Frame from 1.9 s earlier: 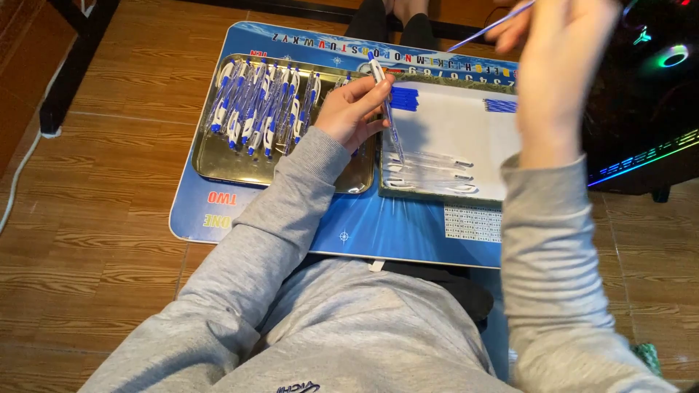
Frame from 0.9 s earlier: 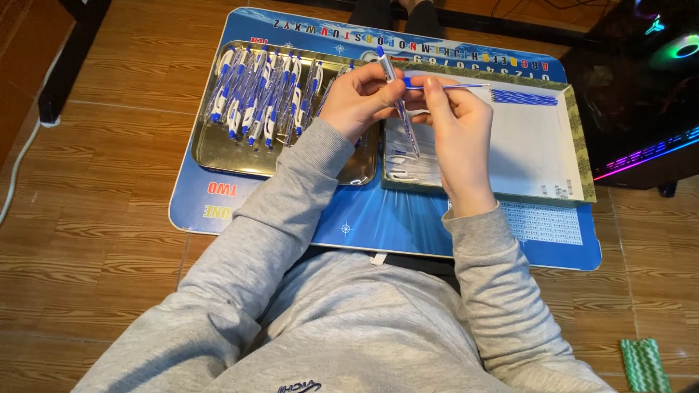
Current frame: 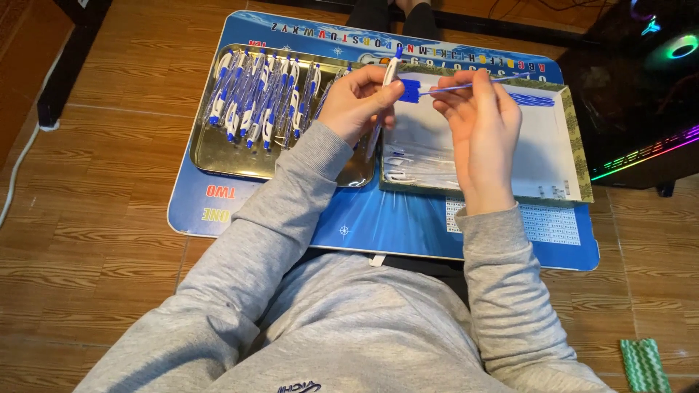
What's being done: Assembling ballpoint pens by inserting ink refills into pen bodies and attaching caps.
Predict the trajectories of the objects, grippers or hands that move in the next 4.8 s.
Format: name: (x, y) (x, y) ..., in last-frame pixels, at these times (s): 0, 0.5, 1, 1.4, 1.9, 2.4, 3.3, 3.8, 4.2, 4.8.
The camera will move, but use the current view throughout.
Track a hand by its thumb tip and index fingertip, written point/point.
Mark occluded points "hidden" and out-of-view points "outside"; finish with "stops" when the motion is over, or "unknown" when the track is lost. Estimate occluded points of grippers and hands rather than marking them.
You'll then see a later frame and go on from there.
thin blue ink refill: (467, 85) (468, 87) (497, 63) (421, 100) (423, 95) (425, 89) (616, 14) (481, 103) (504, 88) (441, 164)
clear pen barrel with white clip: (381, 107) (393, 111) (400, 105) (401, 107) (401, 107) (388, 109) (546, 8) (448, 100) (478, 102) (425, 168)
blue pen plunger cap: (399, 51) (421, 68) (441, 83) hidden hidden hidden hidden hidden hidden hidden
thin blue ink refill: hidden hidden hidden hidden hidden hidden (418, 81) (379, 53) stops
left hand: (403, 89)/(399, 87) (417, 114)/(406, 105) (414, 99)/(414, 109) (409, 96)/(409, 110) (411, 98)/(413, 115) (395, 81)/(408, 83) (403, 93)/(411, 92) (374, 61)/(386, 64) stops
right hand: (471, 72)/(448, 79) (428, 86)/(424, 84) (468, 67)/(463, 68) (407, 116)/(412, 117) (408, 112)/(419, 125) (418, 102)/(416, 114) (553, 9)/(554, 15) (463, 110)/(459, 105) (486, 97)/(471, 96) (436, 176)/(432, 160)

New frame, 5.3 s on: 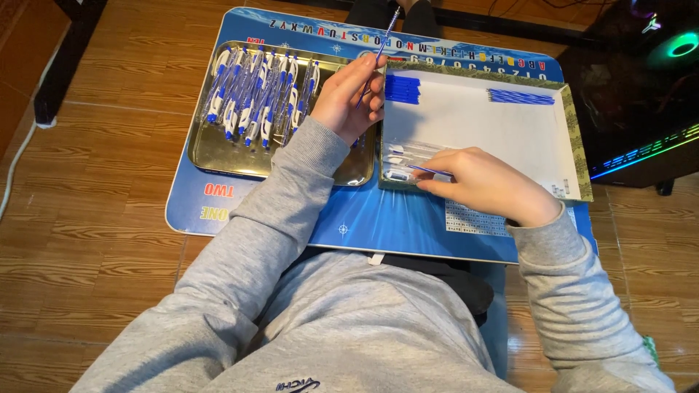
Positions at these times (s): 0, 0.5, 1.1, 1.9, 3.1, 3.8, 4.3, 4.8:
thin blue ink refill: (430, 170) (429, 168) (493, 63) (535, 152) (454, 98) (518, 103) (519, 106) (521, 99)
thin blue ink refill: (381, 49) (382, 51) (418, 95) (419, 86) (417, 108) (523, 113) (508, 109) (508, 98)
left hand: (375, 59)/(387, 61) (377, 62)/(389, 62) (411, 98)/(415, 97) (409, 97)/(414, 97) (416, 113)/(418, 109) stops
right hand: (419, 185)/(418, 184) (414, 184)/(410, 176) (456, 63)/(449, 63) (526, 167)/(526, 174) (435, 97)/(423, 98) (513, 111)/(510, 107) (516, 113)/(520, 110) (517, 106)/(522, 109)

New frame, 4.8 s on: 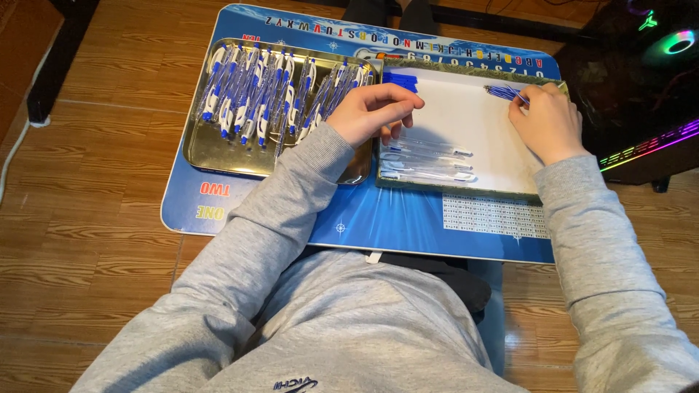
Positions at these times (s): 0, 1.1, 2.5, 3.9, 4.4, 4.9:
thin blue ink refill: (520, 96) (547, 101) (540, 59) (445, 71) (470, 54) (508, 52)
clear pen barrel with white clip: hidden hidden (377, 56) (396, 97) (387, 85) (398, 98)
blue pen plunger cap: hidden hidden (332, 81) (367, 49) (417, 50) (439, 64)
left hand: (413, 105)/(421, 107) (363, 104)/(360, 96) (367, 63)/(369, 53) (397, 80)/(392, 89) (400, 84)/(393, 86) (414, 100)/(402, 106)
right hand: (516, 104)/(520, 106) (535, 102)/(534, 109) (528, 72)/(504, 83) (433, 67)/(411, 73) (445, 72)/(428, 54) (462, 45)/(447, 48)

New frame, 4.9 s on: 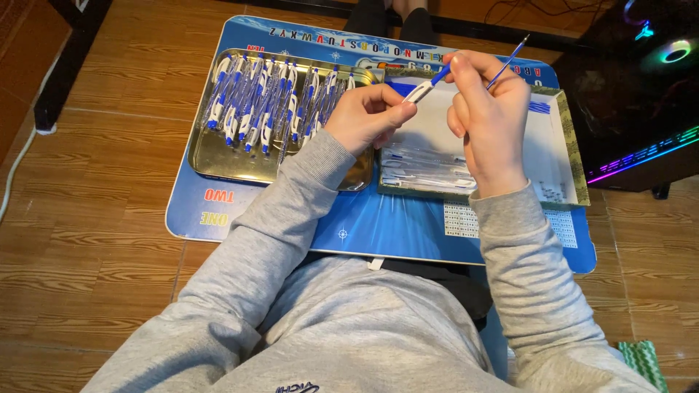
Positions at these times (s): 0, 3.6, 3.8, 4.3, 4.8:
thin blue ink refill: (507, 62) hidden (480, 44) (489, 64) (618, 21)
clear pen barrel with white clip: (400, 107) (372, 103) (379, 104) (442, 64) (522, 15)
left hand: (416, 108)/(404, 114) (372, 70)/(392, 76) (371, 75)/(379, 71) (395, 101)/(399, 87) (398, 102)/(408, 95)
right hand: (462, 56)/(448, 59) outside (487, 32)/(472, 62) (435, 76)/(433, 62) outside/(558, 24)

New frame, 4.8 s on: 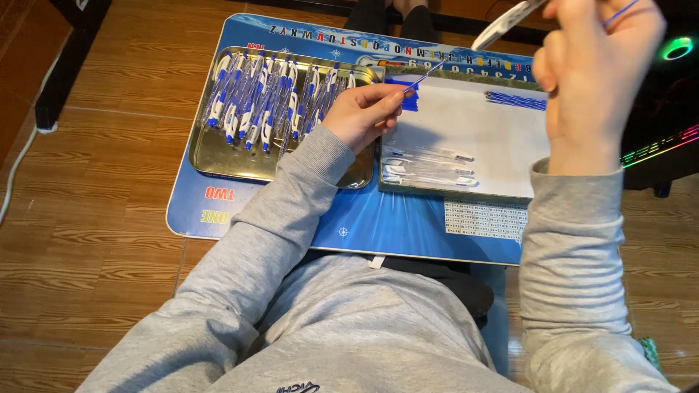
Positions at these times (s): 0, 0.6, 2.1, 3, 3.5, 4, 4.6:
thin blue ink refill: (620, 13) (580, 97) (421, 155) (529, 71) (559, 140) (569, 178) (579, 179)
clear pen barrel with white clip: (524, 9) (542, 105) (421, 166) (428, 167) stops
thin blue ink refill: (417, 82) (405, 72) (402, 70) (426, 94) (421, 93) (420, 87) (417, 88)
left hand: (400, 98)/(409, 91) (395, 89)/(402, 85) (391, 81)/(398, 83) (410, 105)/(414, 106) (408, 104)/(412, 104) (404, 100)/(408, 104) (403, 99)/(407, 104)
right hand: outside/(560, 17) (551, 85)/(535, 82) (418, 173)/(417, 167) (483, 67)/(467, 74) (539, 143)/(534, 128) (552, 185)/(546, 184) (558, 183)/(553, 197)

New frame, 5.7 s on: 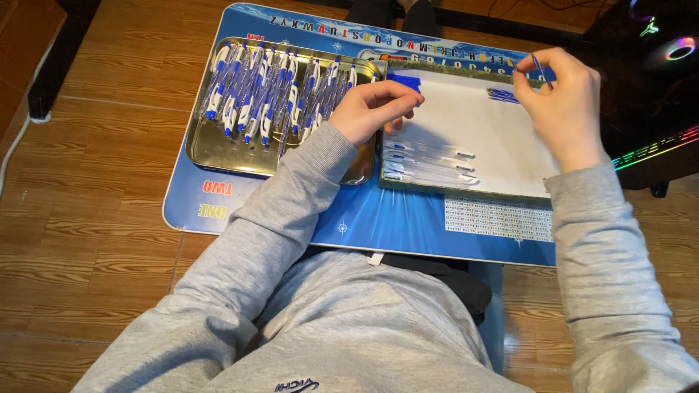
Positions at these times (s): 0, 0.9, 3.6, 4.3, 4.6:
thin blue ink refill: (538, 68) (527, 100) hidden (518, 85) (513, 85)
left hand: (414, 100)/(421, 103) (412, 101)/(419, 103) (355, 98)/(347, 75) (358, 109)/(341, 103) (365, 114)/(343, 104)
right hand: (519, 74)/(523, 71) (523, 107)/(522, 107) unknown

